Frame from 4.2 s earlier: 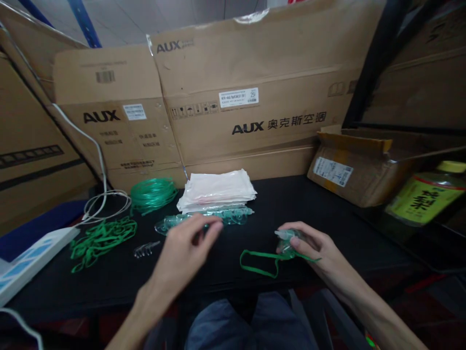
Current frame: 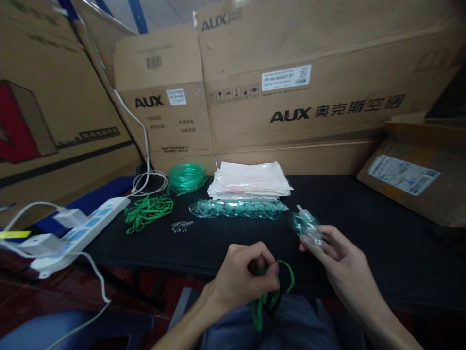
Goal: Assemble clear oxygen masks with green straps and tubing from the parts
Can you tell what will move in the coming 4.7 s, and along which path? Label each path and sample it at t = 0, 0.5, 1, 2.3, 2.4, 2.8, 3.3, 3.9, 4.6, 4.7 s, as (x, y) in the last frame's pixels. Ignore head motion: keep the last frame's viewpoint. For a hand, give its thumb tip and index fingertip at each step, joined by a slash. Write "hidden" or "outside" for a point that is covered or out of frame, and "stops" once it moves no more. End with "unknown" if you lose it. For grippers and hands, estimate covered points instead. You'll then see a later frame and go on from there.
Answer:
clear green oxygen mask: (307, 228) (300, 238) (291, 236) (274, 254) (275, 253) (276, 250) (275, 252) (279, 253) (277, 247) (279, 247)
green elastic strap: (268, 295) (136, 214) (135, 228) stops
metal nose clip: (318, 242) (311, 249) (302, 248) (269, 253) (269, 252) (270, 248) (267, 249) (273, 251) stops
left hand: (268, 266)/(267, 273) (145, 189)/(141, 193) (281, 259)/(284, 252) (268, 250)/(272, 250) (267, 249)/(271, 252) (275, 266)/(277, 260) (274, 261)/(270, 257) (276, 266)/(272, 244) (266, 251)/(268, 250) (267, 253)/(269, 251)
right hand: (301, 240)/(305, 237) (294, 250)/(297, 242) (292, 250)/(293, 223) (276, 261)/(268, 240) (274, 263)/(268, 240) (276, 260)/(269, 243) (277, 261)/(268, 247) (278, 259)/(271, 245) (278, 259)/(273, 237) (278, 259)/(272, 236)

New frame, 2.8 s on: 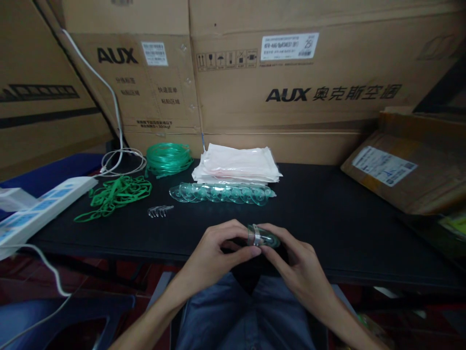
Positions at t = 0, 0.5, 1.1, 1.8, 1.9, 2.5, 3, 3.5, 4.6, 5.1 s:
clear green oxygen mask: (263, 237) (261, 240) (266, 240) (264, 234) (266, 234) (266, 236) (269, 245) (270, 242) (272, 253) (272, 248)
left hand: (260, 253)/(262, 248) (260, 249)/(256, 244) (261, 253)/(259, 231) (252, 239)/(254, 237) (253, 240)/(255, 238) (254, 244)/(260, 239) (254, 245)/(257, 239) (256, 247)/(261, 242) (258, 248)/(259, 235) (258, 251)/(263, 231)
right hand: (261, 247)/(255, 230) (262, 249)/(254, 234) (264, 246)/(258, 232) (263, 247)/(260, 224) (264, 246)/(260, 224) (264, 249)/(258, 228) (264, 247)/(257, 237) (266, 242)/(257, 234) (267, 245)/(257, 242) (265, 250)/(265, 232)

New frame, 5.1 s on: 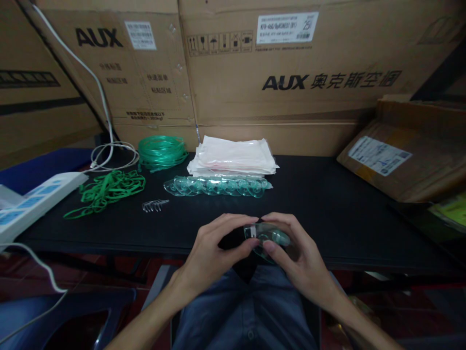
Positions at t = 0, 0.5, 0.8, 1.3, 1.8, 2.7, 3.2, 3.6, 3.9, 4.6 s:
clear green oxygen mask: (268, 238) (266, 240) (263, 245) (261, 248) (259, 249) (258, 248) (257, 247) (267, 233) (293, 192) (271, 187)
metal nose clip: (253, 231) (252, 232) (244, 222) (243, 216) hidden hidden hidden hidden hidden hidden
left hand: (255, 242)/(259, 222) (254, 243)/(258, 224) (248, 232)/(251, 210) (243, 225)/(249, 208) (199, 222)/(199, 216) (164, 213)/(167, 209) (162, 214)/(164, 202) (165, 211)/(165, 200) (238, 192)/(243, 181) (254, 188)/(259, 179)
right hand: (261, 241)/(262, 223) (259, 242)/(256, 230) (257, 248)/(253, 234) (257, 249)/(252, 237) (255, 249)/(249, 236) (256, 250)/(249, 236) (254, 252)/(248, 236) (265, 234)/(257, 221) (284, 196)/(283, 183) (266, 192)/(260, 180)

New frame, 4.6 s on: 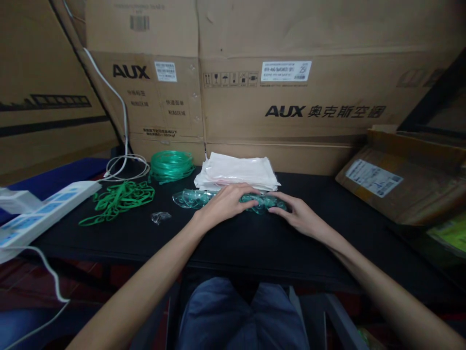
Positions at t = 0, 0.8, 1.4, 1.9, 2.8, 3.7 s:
nested stack of clear green masks: (251, 203) (245, 203) (243, 201) (240, 201) (238, 218) (225, 212)
nested stack of clear green masks: (195, 198) (195, 198) (210, 197) (213, 197) (235, 197) (233, 195)
left hand: (258, 203)/(262, 196) (259, 201)/(263, 190) (213, 203)/(216, 190) (220, 204)/(223, 192) (236, 192)/(240, 186) (201, 209)/(199, 199)
right hand: (269, 208)/(263, 196) (260, 207)/(254, 192) (246, 211)/(242, 191) (240, 208)/(237, 193) (234, 227)/(232, 204) (245, 220)/(243, 204)

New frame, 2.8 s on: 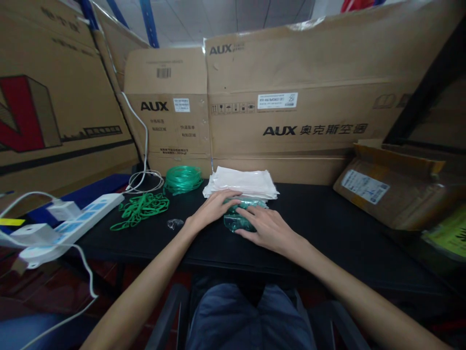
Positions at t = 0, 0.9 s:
nested stack of clear green masks: (242, 223) (232, 217)
left hand: (240, 200)/(243, 195) (210, 215)/(208, 207)
right hand: (239, 231)/(236, 211) (248, 225)/(246, 211)

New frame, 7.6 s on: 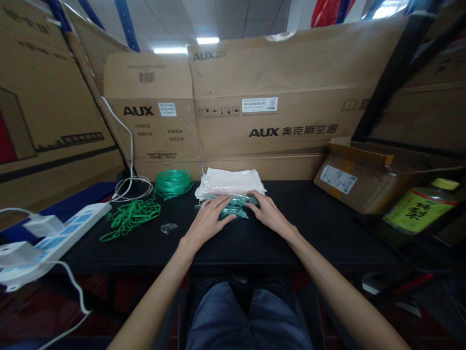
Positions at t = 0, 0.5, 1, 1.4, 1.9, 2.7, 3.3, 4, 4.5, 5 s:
clear green oxygen mask: (251, 201) (255, 218) (249, 234) (249, 236) (248, 237) (247, 238) (246, 238) (247, 237) (240, 239) (245, 234)
metal nose clip: hidden hidden hidden hidden hidden hidden hidden (198, 212) (226, 229) (236, 228)
left hand: (235, 217)/(234, 199) (231, 220)/(229, 204) (168, 232)/(170, 222) (167, 240)/(165, 227) (184, 234)/(185, 227) (199, 227)/(198, 229) (193, 228)/(193, 226) (201, 215)/(201, 214) (236, 228)/(235, 228) (236, 231)/(242, 218)
right hand: (244, 202)/(244, 196) (259, 210)/(250, 209) (249, 231)/(243, 228) (248, 232)/(242, 228) (248, 234)/(242, 229) (249, 234)/(242, 231) (248, 235)/(242, 232) (248, 235)/(244, 232) (238, 240)/(235, 237) (240, 229)/(237, 232)

